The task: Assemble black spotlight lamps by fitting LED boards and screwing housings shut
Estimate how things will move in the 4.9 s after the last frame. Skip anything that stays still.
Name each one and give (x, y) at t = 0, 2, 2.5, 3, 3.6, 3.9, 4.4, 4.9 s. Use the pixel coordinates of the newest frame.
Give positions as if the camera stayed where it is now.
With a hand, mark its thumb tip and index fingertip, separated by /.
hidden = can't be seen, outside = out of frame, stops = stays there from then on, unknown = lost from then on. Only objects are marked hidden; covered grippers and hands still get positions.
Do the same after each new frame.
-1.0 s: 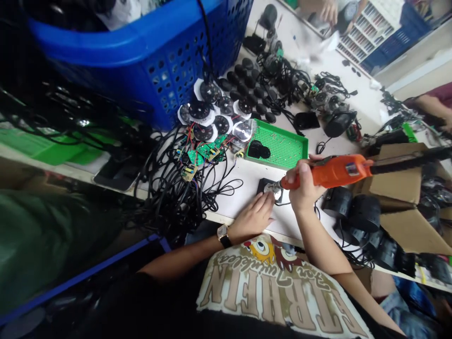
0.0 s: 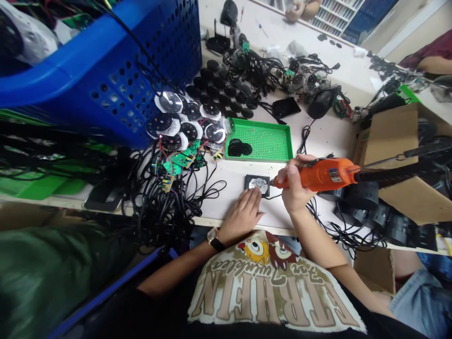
orange electric screwdriver: (319, 175) (293, 160) (290, 155) (324, 163) (339, 178) (336, 175) (339, 177) (354, 181)
right hand: (289, 167)/(298, 160) (278, 160)/(284, 157) (272, 156)/(279, 152) (310, 163)/(322, 147) (330, 188)/(333, 163) (337, 186)/(330, 157) (337, 187)/(331, 162) (356, 192)/(342, 163)

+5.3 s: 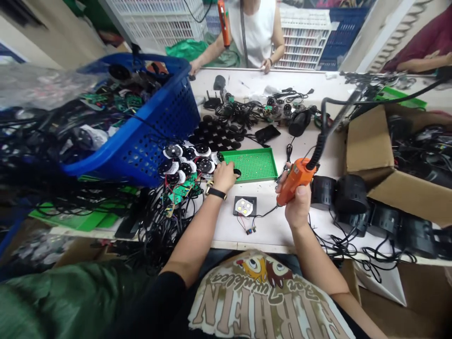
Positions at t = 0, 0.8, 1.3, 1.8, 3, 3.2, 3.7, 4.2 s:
orange electric screwdriver: (295, 181) (290, 181) (278, 173) (271, 155) (260, 144) (267, 169) (284, 183) (285, 196)
black perforated round disc: (237, 173) (234, 196) (222, 207) (218, 207) (220, 208) (228, 207) (232, 211) (234, 214)
left hand: (237, 175)/(235, 169) (237, 195)/(240, 190) (223, 205)/(228, 200) (224, 208)/(226, 199) (227, 207)/(231, 204) (230, 207)/(237, 207) (236, 211)/(239, 212) (238, 216)/(240, 218)
right hand: (299, 187)/(288, 167) (299, 185)/(279, 163) (285, 177)/(272, 158) (272, 159)/(267, 144) (237, 148)/(243, 144) (246, 170)/(247, 156) (258, 187)/(261, 170) (256, 201)/(257, 178)

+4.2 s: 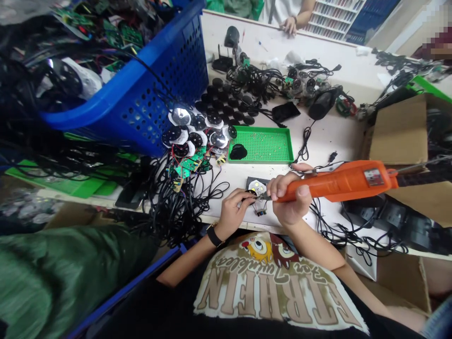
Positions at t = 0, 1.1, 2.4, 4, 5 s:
orange electric screwdriver: (338, 184) hidden (317, 170) hidden (318, 179)
black perforated round disc: (250, 195) (255, 192) (268, 189) (268, 187) (266, 200)
left hand: (254, 198)/(255, 199) (270, 202)/(261, 193) (257, 179)/(262, 195) (262, 189)/(259, 195) (248, 202)/(258, 208)

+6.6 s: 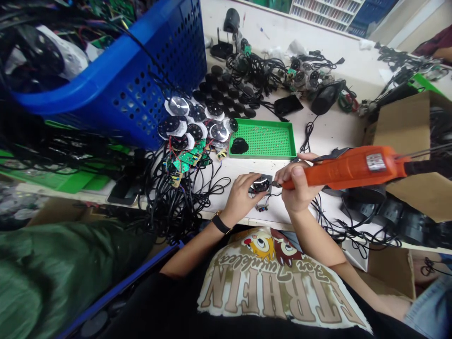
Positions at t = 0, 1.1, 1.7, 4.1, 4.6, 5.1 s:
orange electric screwdriver: (345, 170) (308, 164) (305, 158) (357, 149) stops
white LED board with wires: (260, 186) hidden hidden hidden hidden (279, 188)
right hand: (294, 167)/(299, 158) (262, 165)/(265, 161) (262, 165)/(267, 162) unknown

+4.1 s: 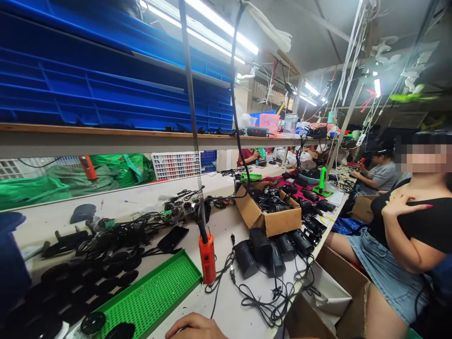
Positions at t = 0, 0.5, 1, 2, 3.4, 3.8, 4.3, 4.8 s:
orange electric screwdriver: (207, 258) (207, 258) (207, 258) (207, 258) (206, 285) (207, 282) (213, 260) (194, 258)

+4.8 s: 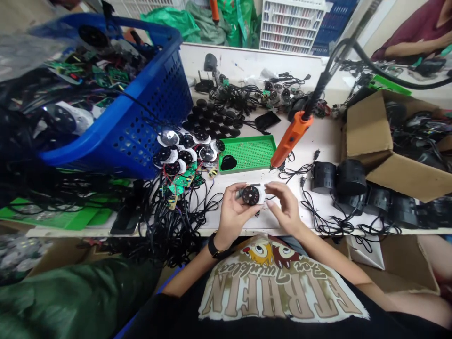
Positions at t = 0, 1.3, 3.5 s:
white LED board with wires: (256, 195) (299, 201) (268, 207)
black perforated round disc: (251, 195) (299, 194) (268, 199)
left hand: (261, 208)/(244, 188) (293, 207)/(290, 193) (273, 215)/(265, 201)
right hand: (271, 199)/(272, 183) (313, 205)/(311, 204) (278, 215)/(277, 212)

